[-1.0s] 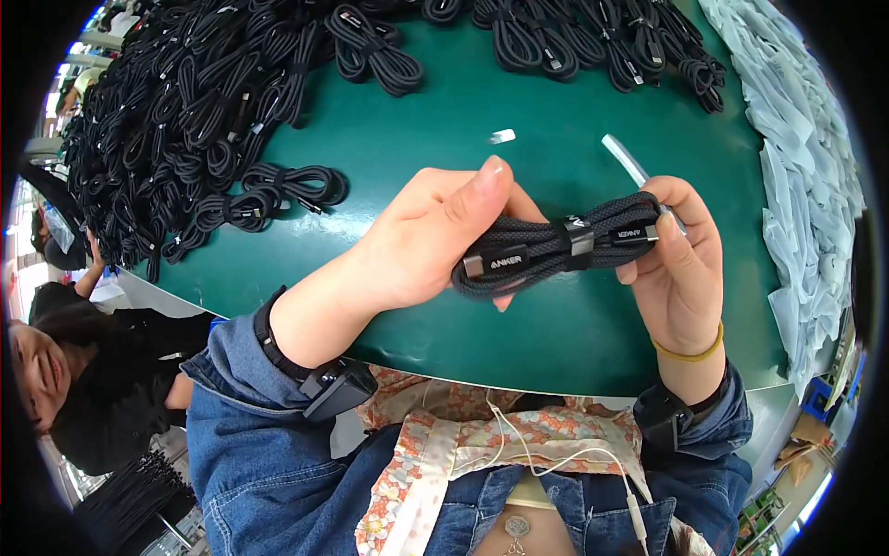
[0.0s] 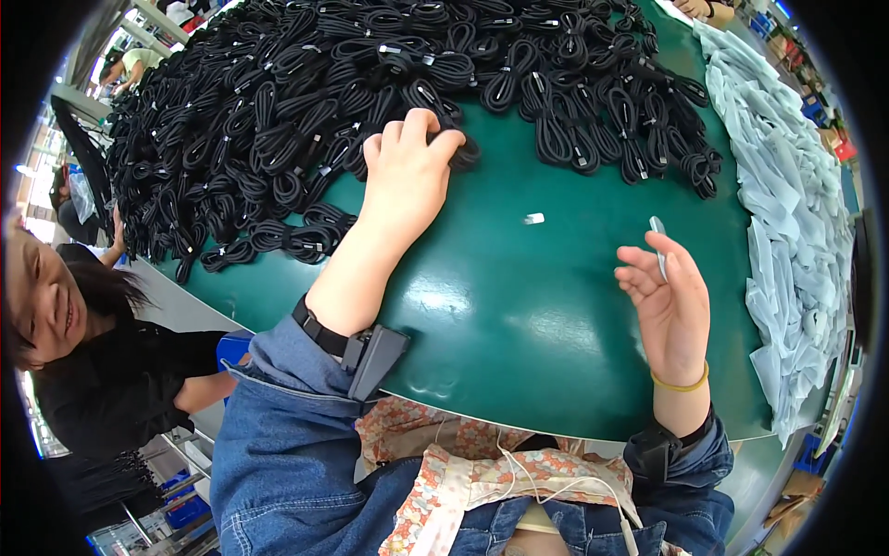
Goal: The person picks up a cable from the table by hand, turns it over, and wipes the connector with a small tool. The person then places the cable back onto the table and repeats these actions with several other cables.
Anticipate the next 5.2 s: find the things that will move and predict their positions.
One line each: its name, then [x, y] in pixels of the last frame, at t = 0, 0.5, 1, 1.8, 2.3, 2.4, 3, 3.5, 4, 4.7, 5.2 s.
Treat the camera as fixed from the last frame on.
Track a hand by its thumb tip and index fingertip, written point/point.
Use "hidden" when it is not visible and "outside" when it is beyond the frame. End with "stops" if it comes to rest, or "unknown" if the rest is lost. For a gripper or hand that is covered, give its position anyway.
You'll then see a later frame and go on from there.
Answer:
small translucent gray tool: [660, 246] [656, 256] [602, 281] [607, 304] [606, 288] [623, 272] [691, 242] [640, 238] [658, 246] [620, 255] [615, 260]
coiled black braided cable: [447, 142] [577, 255] [559, 280] [561, 277] [554, 284] [562, 276] [652, 147] hidden hidden hidden hidden
coiled black braided cable: [432, 104] [432, 104] [432, 104] [432, 104] [432, 104] [432, 104] [456, 156] [574, 255] [581, 264] [582, 253] [555, 230]
left hand: [435, 158]/[450, 137] [536, 241]/[554, 220] [529, 263]/[559, 269] [540, 236]/[558, 252] [528, 207]/[538, 254] [510, 188]/[523, 242] [437, 173]/[463, 148] [556, 272]/[566, 193] [549, 280]/[563, 219] [558, 243]/[567, 192] [533, 204]/[535, 148]
right hand: [677, 259]/[649, 236] [640, 307]/[639, 259] [622, 320]/[600, 298] [619, 322]/[598, 303] [588, 335]/[594, 304] [608, 322]/[612, 291] [698, 257]/[685, 221] [620, 293]/[617, 247] [637, 292]/[640, 263] [634, 301]/[639, 281] [598, 315]/[613, 284]

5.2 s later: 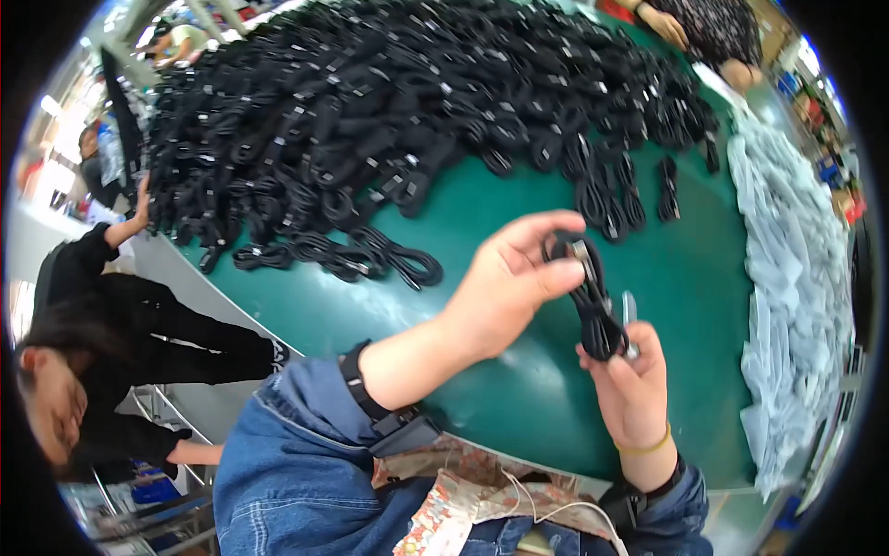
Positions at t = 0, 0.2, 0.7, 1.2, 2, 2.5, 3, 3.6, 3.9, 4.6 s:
small translucent gray tool: [629, 322] [627, 334] [617, 352] hidden hidden [719, 327] [720, 342] [762, 336] [714, 314] [722, 346]
coiled black braided cable: [586, 295] [590, 313] [585, 329] [588, 330] hidden hidden hidden hidden hidden hidden
coiled black braided cable: [333, 256] [333, 256] [333, 256] [333, 256] [333, 256] [333, 256] [328, 258] [558, 279] [603, 318] [604, 344]
left hand: [574, 273]/[580, 222] [578, 285]/[582, 225] [583, 326]/[592, 245] [580, 332]/[602, 247] [460, 330]/[455, 256] [222, 274]/[206, 250] [331, 268]/[335, 237] [518, 279]/[548, 246] [576, 327]/[612, 277] [583, 389]/[601, 296]
right hand: [609, 368]/[624, 343] [597, 394]/[615, 367] [575, 439]/[600, 406] [567, 435]/[599, 404] unknown

